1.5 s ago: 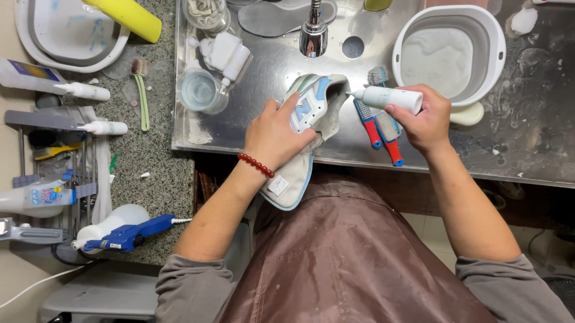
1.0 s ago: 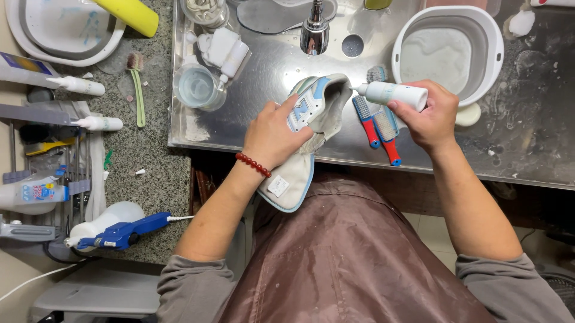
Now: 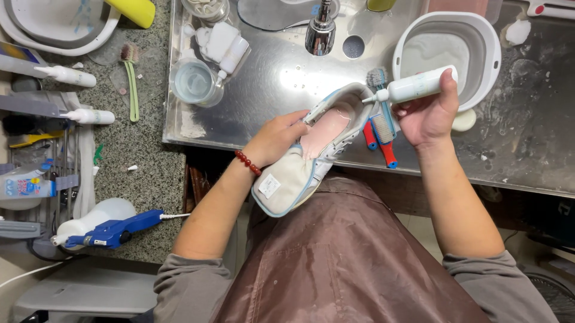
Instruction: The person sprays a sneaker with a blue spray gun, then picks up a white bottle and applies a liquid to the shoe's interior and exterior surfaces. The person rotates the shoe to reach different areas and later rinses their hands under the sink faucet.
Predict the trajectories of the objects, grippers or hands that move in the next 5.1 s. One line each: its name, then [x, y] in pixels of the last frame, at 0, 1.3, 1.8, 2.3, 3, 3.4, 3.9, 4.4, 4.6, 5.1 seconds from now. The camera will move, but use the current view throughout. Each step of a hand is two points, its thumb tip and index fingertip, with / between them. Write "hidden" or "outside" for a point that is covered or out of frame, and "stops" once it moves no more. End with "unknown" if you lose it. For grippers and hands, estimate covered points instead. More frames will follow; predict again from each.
white and blue sneaker: [314, 148] [311, 163] [310, 172] [307, 178] [306, 180] [306, 178] [307, 175] [305, 174] [305, 172] [304, 165]
white squeeze bottle with nozzle: [418, 86] [405, 97] [387, 128] [381, 138] [380, 138] [388, 136] [395, 134] [399, 129] [420, 121] [397, 126]
left hand: [304, 128]/[309, 114] [299, 135]/[324, 133] [305, 141]/[334, 131] [304, 145]/[337, 135] [304, 146]/[338, 140] [305, 143]/[339, 140] [302, 148]/[329, 125] [304, 150]/[324, 117] [304, 141]/[319, 113] [305, 137]/[310, 140]
right hand: [453, 71]/[418, 79] [407, 107]/[403, 86] [376, 154]/[379, 102] [371, 165]/[372, 110] [371, 164]/[373, 103] [379, 163]/[381, 102] [381, 159]/[388, 100] [383, 154]/[392, 101] [401, 144]/[417, 91] [388, 144]/[403, 106]

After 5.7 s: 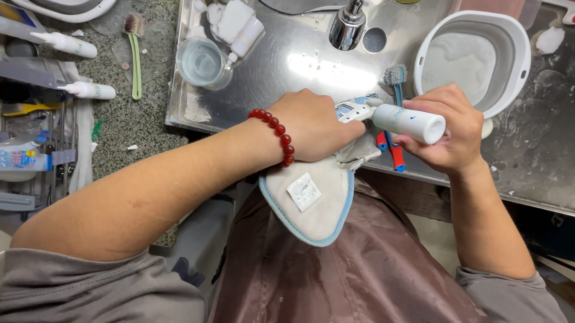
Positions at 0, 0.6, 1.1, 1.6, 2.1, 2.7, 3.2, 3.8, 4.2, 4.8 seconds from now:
white and blue sneaker: [328, 161] [328, 169] [325, 160] [354, 117] [359, 111] [371, 88] [371, 86] [336, 97] [319, 91] [330, 97]
white squeeze bottle with nozzle: [406, 122] [399, 123] [397, 114] [408, 107] [441, 98] [451, 94] [459, 101] [437, 118] [410, 129] [367, 120]
left hand: [355, 131]/[331, 136] [365, 133]/[329, 135] [372, 123]/[326, 122] [373, 131]/[337, 94] [357, 141]/[363, 68] [346, 125]/[379, 45] [348, 123]/[376, 43] [323, 100]/[322, 68] [309, 95]/[301, 73] [307, 138]/[305, 121]
right hand: [389, 136]/[408, 103] [383, 132]/[397, 109] [395, 118]/[398, 104] [399, 114]/[410, 95] [437, 103]/[440, 93] [449, 101]/[452, 89] [455, 105]/[461, 88] [462, 122]/[429, 114] [426, 130]/[403, 123] [368, 123]/[367, 112]

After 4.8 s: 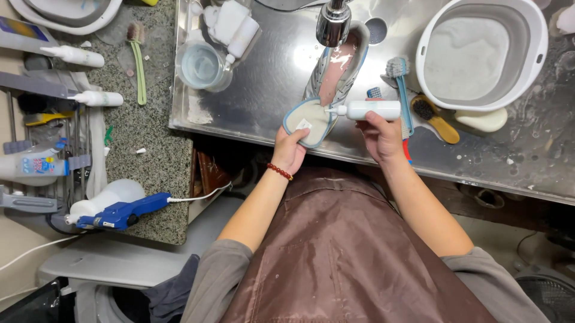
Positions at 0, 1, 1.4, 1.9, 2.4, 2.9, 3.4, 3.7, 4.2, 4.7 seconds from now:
white squeeze bottle with nozzle: [370, 109] [354, 111] [353, 114] [337, 113] [334, 115] [339, 113] [333, 114] [335, 110] [345, 107] [347, 106]
right hand: [371, 113]/[371, 100] [344, 120]/[353, 105] [346, 123]/[354, 108] [328, 120]/[337, 107] [326, 126]/[333, 110] [330, 125]/[340, 106] [325, 124]/[333, 108] [326, 120]/[336, 106] [337, 113]/[346, 104] [337, 111]/[347, 102]

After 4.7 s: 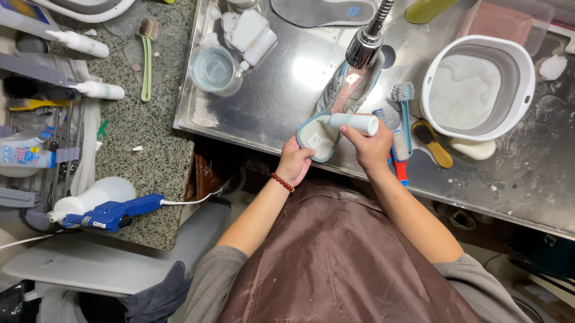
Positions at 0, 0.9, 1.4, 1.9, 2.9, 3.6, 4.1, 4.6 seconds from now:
white squeeze bottle with nozzle: [352, 123] [356, 132] [367, 131] [365, 122] [357, 147] [356, 144] [355, 146] [354, 149]
left hand: [314, 151]/[315, 126] [314, 146]/[320, 128] [317, 149]/[321, 134] [317, 147]/[320, 133] [300, 132]/[317, 125] [298, 129]/[319, 123] stops
right hand: [343, 127]/[352, 119] [350, 137]/[357, 130] [359, 135]/[369, 129] [355, 127]/[366, 120] [348, 155]/[357, 145] [347, 150]/[356, 140] [346, 157]/[354, 145] [346, 158]/[354, 146]

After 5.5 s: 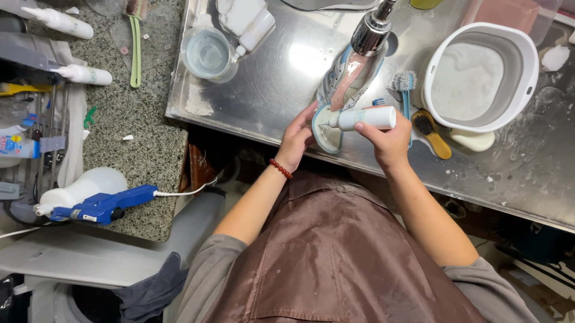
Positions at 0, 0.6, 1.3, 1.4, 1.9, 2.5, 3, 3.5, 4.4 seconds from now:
white squeeze bottle with nozzle: [364, 118] [379, 116] [378, 121] [379, 123] [382, 130] [397, 135] [405, 119] [385, 94] [370, 91]
left hand: [312, 127]/[318, 102] [327, 121]/[331, 105] [328, 116]/[329, 100] [328, 115]/[330, 99] [329, 111]/[332, 97] [325, 98]/[325, 91] [330, 75]/[327, 82] [326, 73]/[330, 77] [324, 72]/[329, 74]
right hand: [357, 125]/[366, 114] [374, 120]/[383, 111] [371, 129]/[380, 117] [371, 129]/[381, 118] [373, 137]/[383, 125] [388, 140]/[398, 131] [409, 119]/[410, 113] [386, 94]/[390, 88] [359, 95]/[375, 87]

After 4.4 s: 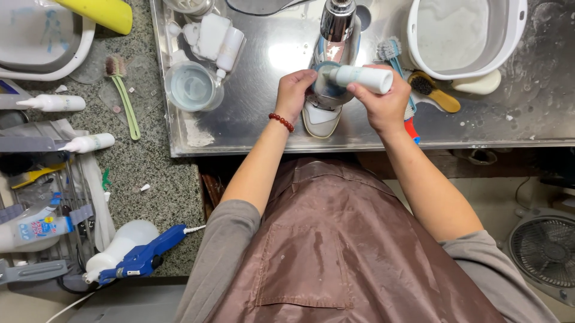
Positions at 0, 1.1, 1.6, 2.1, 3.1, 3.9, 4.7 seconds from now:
white squeeze bottle with nozzle: [361, 78] [353, 86] [354, 82] [374, 73] [353, 99] [388, 71] [373, 91]
left hand: [313, 74]/[319, 74] [316, 65]/[319, 70] [313, 66]/[319, 72] [324, 73]/[321, 73] [317, 66]/[320, 72] [310, 57]/[313, 65] [306, 55]/[309, 62]
right hand: [351, 86]/[365, 72] [341, 95]/[356, 79] [343, 88]/[357, 74] [361, 77]/[375, 66] [342, 105]/[357, 91] [378, 76]/[390, 68] [364, 95]/[377, 87]

